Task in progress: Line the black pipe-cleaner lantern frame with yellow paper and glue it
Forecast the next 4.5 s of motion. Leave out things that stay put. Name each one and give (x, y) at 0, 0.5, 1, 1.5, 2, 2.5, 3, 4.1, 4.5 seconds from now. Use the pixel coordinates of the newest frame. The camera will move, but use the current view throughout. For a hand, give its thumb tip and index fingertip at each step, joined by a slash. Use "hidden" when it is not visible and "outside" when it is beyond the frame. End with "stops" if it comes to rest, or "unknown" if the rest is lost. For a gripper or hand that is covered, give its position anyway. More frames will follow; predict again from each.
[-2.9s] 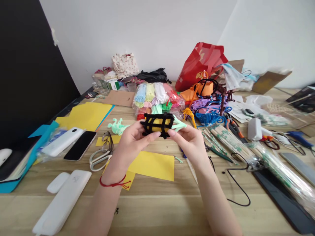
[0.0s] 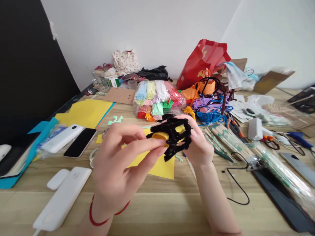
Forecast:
black pipe-cleaner lantern frame: (172, 136) (173, 131) (176, 133) (171, 131) (169, 129) (164, 131) (170, 131) (178, 127) (176, 127)
rolled yellow paper lining: (166, 134) (172, 129) (174, 133) (170, 132) (169, 131) (164, 131) (170, 133) (178, 128) (176, 128)
left hand: (157, 145)/(164, 144) (172, 146)/(172, 140) (175, 143)/(174, 150) (165, 142)/(167, 144) (164, 141)/(166, 142) (165, 135)/(157, 144) (173, 140)/(172, 139) (173, 135)/(177, 134) (173, 141)/(179, 128)
right hand: (188, 131)/(177, 120) (184, 142)/(188, 121) (189, 141)/(193, 121) (190, 129)/(179, 120) (186, 137)/(184, 136) (181, 140)/(179, 139) (187, 132)/(185, 134) (184, 143)/(194, 139) (180, 144)/(192, 139)

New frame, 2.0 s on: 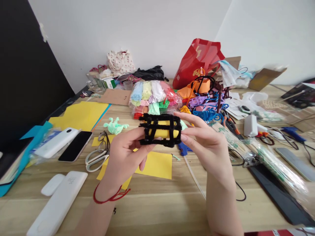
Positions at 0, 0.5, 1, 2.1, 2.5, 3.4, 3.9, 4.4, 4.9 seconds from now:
black pipe-cleaner lantern frame: (161, 130) (157, 132) (163, 131) (170, 127) (169, 128) (171, 124) (171, 126) (169, 127) (168, 127)
rolled yellow paper lining: (162, 131) (157, 131) (163, 133) (171, 128) (169, 128) (171, 126) (170, 129) (169, 130) (168, 126)
left hand: (157, 142)/(160, 143) (159, 136)/(151, 145) (167, 140)/(165, 140) (165, 136)/(170, 134) (165, 142)/(171, 129) (161, 139)/(166, 132) (154, 128)/(149, 138) (140, 124)/(138, 141) (159, 144)/(157, 135)
right hand: (179, 137)/(176, 136) (174, 140)/(172, 139) (180, 132)/(178, 134) (177, 143)/(187, 139) (174, 144)/(185, 138) (176, 136)/(180, 132) (176, 137)/(182, 135) (175, 140)/(182, 137) (172, 142)/(174, 133)

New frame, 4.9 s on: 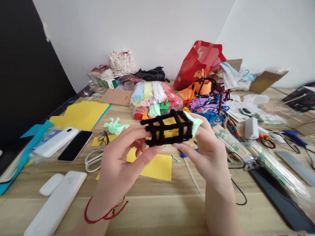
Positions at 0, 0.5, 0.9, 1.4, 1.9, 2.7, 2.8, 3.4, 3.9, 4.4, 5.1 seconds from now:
left hand: (160, 146)/(157, 137) (155, 136)/(155, 140) (153, 133)/(151, 134) (162, 152)/(158, 137) (153, 139)/(156, 142) (151, 139)/(154, 143) (151, 138)/(154, 144) (150, 136)/(153, 141) (144, 137)/(148, 142) (143, 138)/(146, 138) (149, 134)/(148, 144)
right hand: (173, 144)/(175, 135) (171, 148)/(173, 138) (172, 144)/(174, 135) (178, 138)/(181, 134) (174, 138)/(176, 130) (174, 141)/(175, 137) (173, 141)/(176, 136) (174, 137)/(176, 132) (170, 144)/(176, 130) (172, 142)/(176, 133) (173, 142)/(175, 141)

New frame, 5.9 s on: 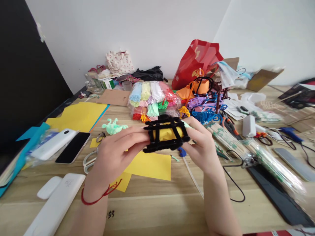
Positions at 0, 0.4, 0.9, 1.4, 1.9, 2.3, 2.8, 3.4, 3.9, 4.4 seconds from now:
black pipe-cleaner lantern frame: (167, 134) (167, 137) (167, 139) (170, 138) (169, 135) (169, 133) (173, 134) (173, 131) (171, 129) (167, 126)
rolled yellow paper lining: (166, 134) (167, 138) (167, 138) (169, 138) (168, 136) (168, 134) (172, 134) (169, 131) (166, 131) (165, 125)
left hand: (143, 138)/(150, 143) (144, 143)/(151, 149) (145, 144)/(156, 154) (153, 150)/(160, 157) (157, 151)/(160, 146) (143, 142)/(150, 145) (157, 146)/(161, 149) (158, 145)/(164, 147) (149, 146)/(159, 150) (145, 138)/(151, 139)
right hand: (175, 137)/(179, 144) (175, 139)/(178, 146) (170, 146)/(169, 144) (175, 153)/(170, 141) (172, 150)/(170, 142) (169, 150)/(169, 145) (173, 147)/(173, 148) (177, 141)/(174, 132) (178, 134)/(174, 132) (178, 135)/(176, 138)

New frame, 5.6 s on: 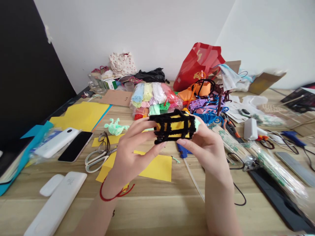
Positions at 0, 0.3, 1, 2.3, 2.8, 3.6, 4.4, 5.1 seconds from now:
black pipe-cleaner lantern frame: (173, 127) (175, 126) (165, 127) (166, 127) (164, 127) (168, 127) (167, 126) (165, 126)
rolled yellow paper lining: (174, 127) (175, 125) (165, 125) (165, 127) (164, 126) (166, 127) (162, 126) (166, 126)
left hand: (163, 143)/(164, 137) (154, 145)/(161, 135) (154, 128)/(167, 125) (159, 140)/(155, 129) (163, 135)/(161, 145) (157, 144)/(155, 134) (156, 140)/(159, 133) (162, 145)/(155, 134)
right hand: (177, 140)/(178, 131) (177, 141)/(178, 132) (177, 136)/(169, 136) (171, 140)/(169, 135) (169, 141)/(165, 136) (174, 140)/(172, 137) (173, 139)/(171, 139) (172, 141)/(174, 140)

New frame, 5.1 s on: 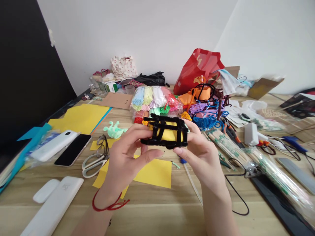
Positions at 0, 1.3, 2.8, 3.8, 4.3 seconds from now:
rolled yellow paper lining: (167, 132) (166, 134) (155, 137) (134, 127) (131, 136)
left hand: (162, 151)/(155, 140) (160, 147)/(153, 143) (149, 145)/(148, 146) (161, 147)/(156, 138) (160, 144)/(148, 146)
right hand: (172, 147)/(175, 147) (172, 150)/(174, 145) (173, 144)/(172, 139) (170, 143)/(170, 138) (169, 156)/(173, 143)

